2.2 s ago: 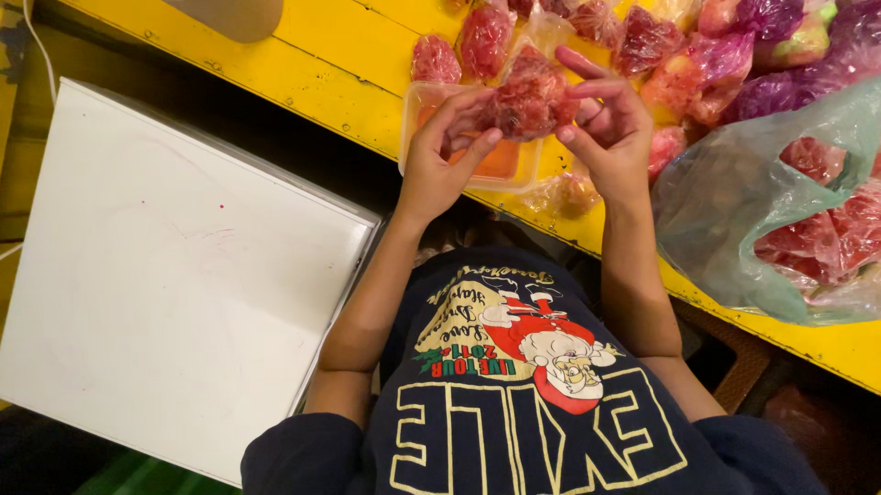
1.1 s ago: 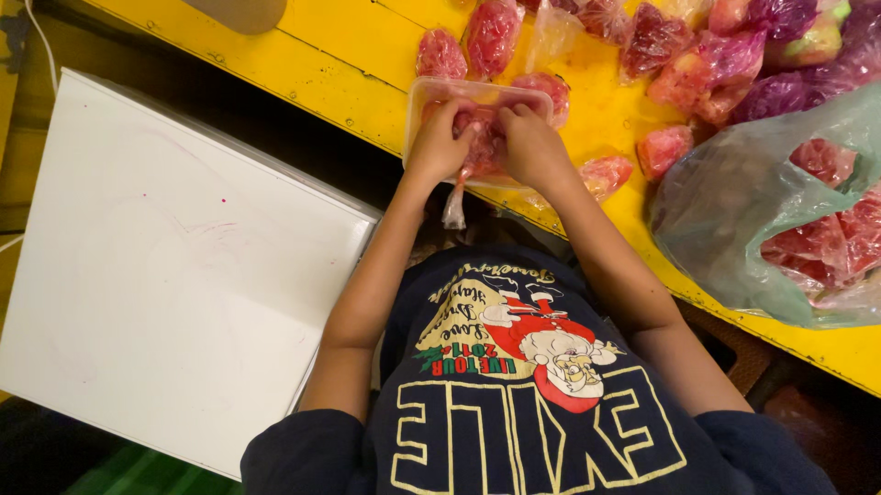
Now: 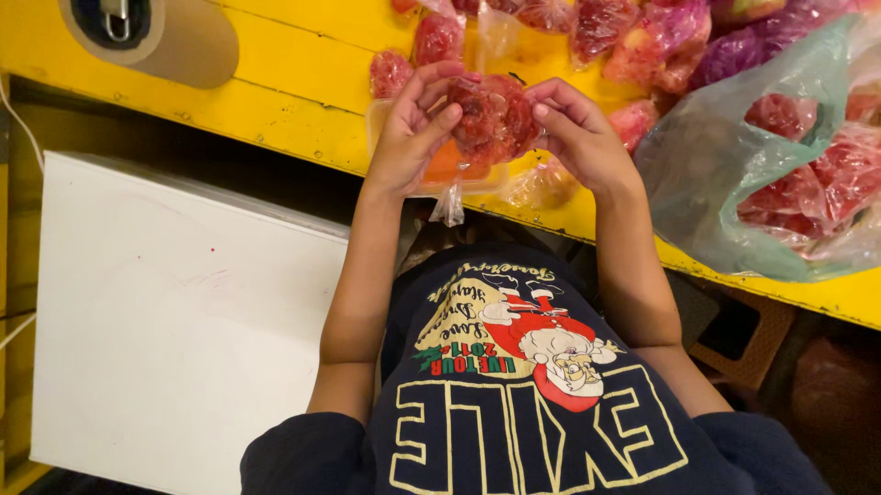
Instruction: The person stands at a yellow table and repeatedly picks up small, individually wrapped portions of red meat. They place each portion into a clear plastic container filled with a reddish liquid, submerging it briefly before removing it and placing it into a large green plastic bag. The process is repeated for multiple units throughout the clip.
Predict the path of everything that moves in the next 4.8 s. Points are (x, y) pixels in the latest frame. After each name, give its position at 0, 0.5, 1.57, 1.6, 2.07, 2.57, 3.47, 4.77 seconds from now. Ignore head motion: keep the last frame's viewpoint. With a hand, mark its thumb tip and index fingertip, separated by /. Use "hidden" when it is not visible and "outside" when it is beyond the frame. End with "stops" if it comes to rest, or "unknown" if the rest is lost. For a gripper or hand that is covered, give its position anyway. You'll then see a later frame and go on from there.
wrapped red meat portion with knotted tail: (491, 118) (597, 130) outside outside (880, 152) outside hidden hidden
small wrapped red meat portion: (546, 14) (546, 14) (546, 14) (546, 14) (546, 14) (546, 14) (587, 10) (462, 137)
left hand: (460, 111)/(458, 67) (596, 133)/(615, 90) (872, 168)/outside (865, 172)/outside (852, 144)/(879, 114) (796, 132)/(816, 97) (512, 70)/(519, 53) (453, 153)/(456, 122)
right hand: (538, 108)/(528, 101) (605, 158)/(620, 117) outside outside (873, 128)/outside outside (562, 6)/outside (477, 160)/(459, 132)

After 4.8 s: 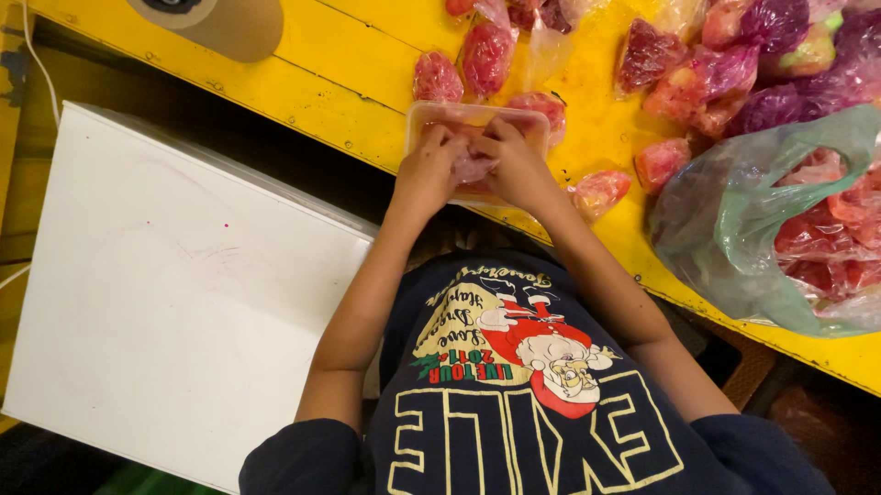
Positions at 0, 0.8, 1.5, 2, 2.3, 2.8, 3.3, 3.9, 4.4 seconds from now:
small wrapped red meat portion: (472, 155) (491, 148) (486, 145) (490, 138) (498, 147) (528, 137) (617, 160) outside outside
left hand: (461, 169)/(467, 139) (496, 163)/(487, 126) (492, 155)/(478, 128) (496, 146)/(480, 119) (508, 166)/(489, 113) (508, 163)/(485, 90) (566, 173)/(570, 129) (829, 199)/(874, 152) (800, 205)/(825, 166)
right hand: (484, 178)/(470, 150) (514, 119)/(521, 112) (521, 140)/(520, 135) (514, 153)/(514, 134) (507, 176)/(513, 115) (509, 162)/(543, 128) (590, 181)/(637, 128) outside (830, 226)/(878, 210)

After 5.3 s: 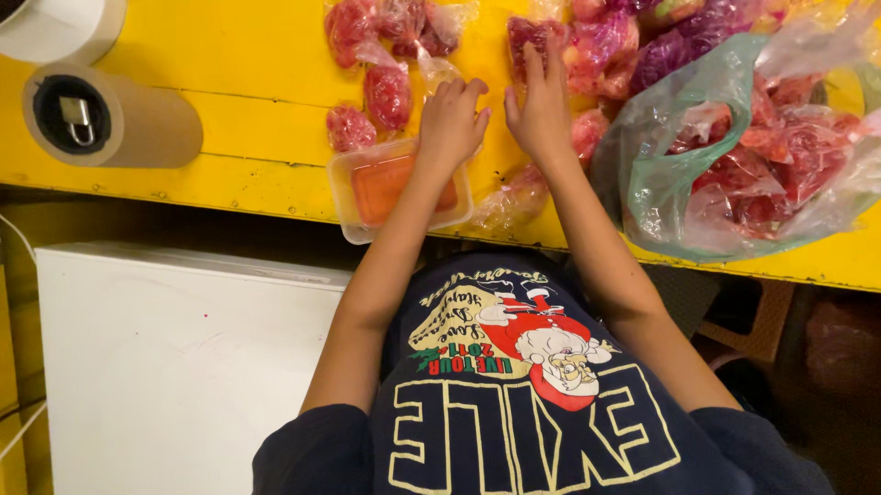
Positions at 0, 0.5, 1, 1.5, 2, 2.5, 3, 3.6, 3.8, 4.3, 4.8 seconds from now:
dark red triangular wrapped meat portion: (535, 47) (511, 75) (444, 134) (414, 163) (410, 165) (418, 174) (419, 173) (417, 181) (418, 180) (419, 156) (427, 151)
left hand: (488, 110)/(482, 90) (485, 107)/(482, 91) (451, 137)/(432, 108) (409, 165)/(393, 151) (399, 170)/(385, 148) (403, 176)/(405, 156) (413, 180)/(404, 153) (401, 187)/(399, 169) (396, 183)/(399, 171) (410, 149)/(405, 132) (417, 149)/(409, 130)
right hand: (511, 90)/(530, 44) (488, 101)/(513, 45) (445, 165)/(446, 90) (435, 127)/(434, 113) (427, 156)/(414, 129) (429, 170)/(425, 158) (428, 167)/(421, 150) (417, 168)/(425, 160) (422, 168)/(428, 162) (434, 155)/(426, 128) (440, 138)/(440, 125)

